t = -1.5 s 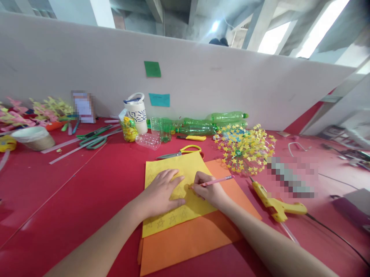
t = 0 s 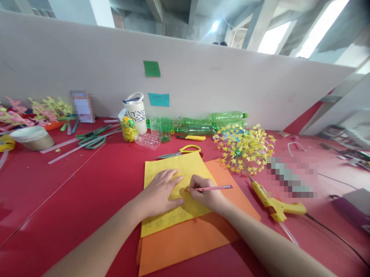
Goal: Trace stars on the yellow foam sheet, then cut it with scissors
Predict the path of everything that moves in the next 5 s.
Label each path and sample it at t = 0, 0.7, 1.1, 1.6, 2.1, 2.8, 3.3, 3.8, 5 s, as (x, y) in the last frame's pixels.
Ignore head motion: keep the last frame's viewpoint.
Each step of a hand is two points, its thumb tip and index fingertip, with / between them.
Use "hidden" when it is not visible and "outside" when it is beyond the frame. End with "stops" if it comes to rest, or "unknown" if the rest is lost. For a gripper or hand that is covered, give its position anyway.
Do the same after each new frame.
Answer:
yellow foam sheet: (177, 192) (178, 191) (178, 191) (177, 191) (178, 192) (172, 180) (173, 180) (172, 180) hidden
pink pencil: (210, 189) (213, 186) (214, 190) (214, 194) (219, 177) (211, 182) stops
right hand: (193, 191)/(194, 192) (196, 189)/(199, 190) (196, 190)/(199, 191) (194, 196)/(197, 197) (199, 179)/(201, 181) (194, 190)/(192, 188) (191, 189)/(193, 190) (191, 189)/(193, 190) (195, 190)/(197, 190)

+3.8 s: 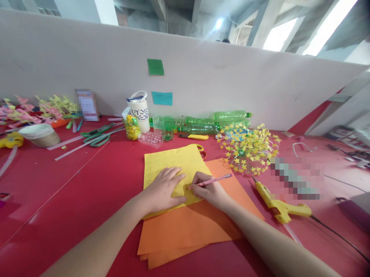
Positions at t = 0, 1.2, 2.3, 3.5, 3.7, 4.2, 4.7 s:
pink pencil: (211, 181) (214, 181) (211, 186) (213, 190) (212, 190) (218, 190) (214, 188)
right hand: (194, 187)/(195, 189) (198, 189)/(200, 189) (195, 188)/(196, 189) (194, 191)/(196, 194) (194, 193)/(196, 195) (197, 191)/(198, 188) (196, 196)/(197, 195)

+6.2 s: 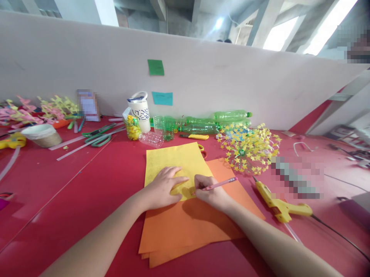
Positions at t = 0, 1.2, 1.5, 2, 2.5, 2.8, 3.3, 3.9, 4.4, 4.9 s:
yellow foam sheet: (177, 172) (177, 173) (177, 172) (177, 172) (177, 173) (177, 173) (177, 173) (174, 180) (184, 198) (185, 209)
pink pencil: (216, 185) (214, 193) (216, 192) (216, 193) (215, 198) (217, 192) (224, 179) (213, 180) (217, 185) (222, 183)
left hand: (180, 195)/(189, 180) (180, 195)/(189, 181) (180, 195)/(189, 180) (180, 195)/(189, 180) (182, 195)/(189, 180) (181, 195)/(189, 181) (143, 152)/(148, 155) (148, 161)/(147, 153) (154, 165)/(161, 161) (161, 169)/(165, 167)
right hand: (199, 193)/(202, 192) (196, 193)/(198, 194) (198, 192)/(200, 192) (199, 193)/(200, 193) (198, 199)/(197, 200) (197, 192)/(198, 193) (212, 167)/(209, 165) (207, 176)/(206, 169) (205, 176)/(201, 170) (204, 172)/(200, 181)

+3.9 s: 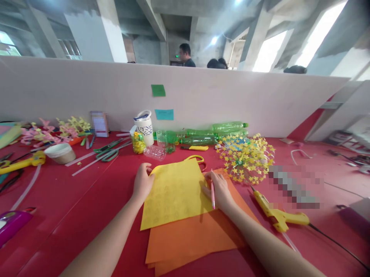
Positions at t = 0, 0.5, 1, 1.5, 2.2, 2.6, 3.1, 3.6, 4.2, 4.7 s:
yellow foam sheet: (176, 192) (186, 209) (187, 221) (185, 225) (191, 229) stops
pink pencil: (213, 191) (216, 196) (220, 195) (218, 187) (217, 183) stops
left hand: (152, 174)/(151, 166) (158, 178)/(164, 174) (164, 182)/(168, 180) (187, 209)/(189, 197) (192, 224)/(196, 195) (192, 222)/(196, 195) stops
right hand: (207, 187)/(206, 180) (204, 188)/(201, 182) (203, 184)/(200, 193) (203, 187)/(202, 186) (202, 187)/(203, 188) (201, 188)/(203, 190) (200, 189)/(203, 191) (201, 187)/(202, 188) (203, 187)/(204, 188) (203, 188)/(207, 188)

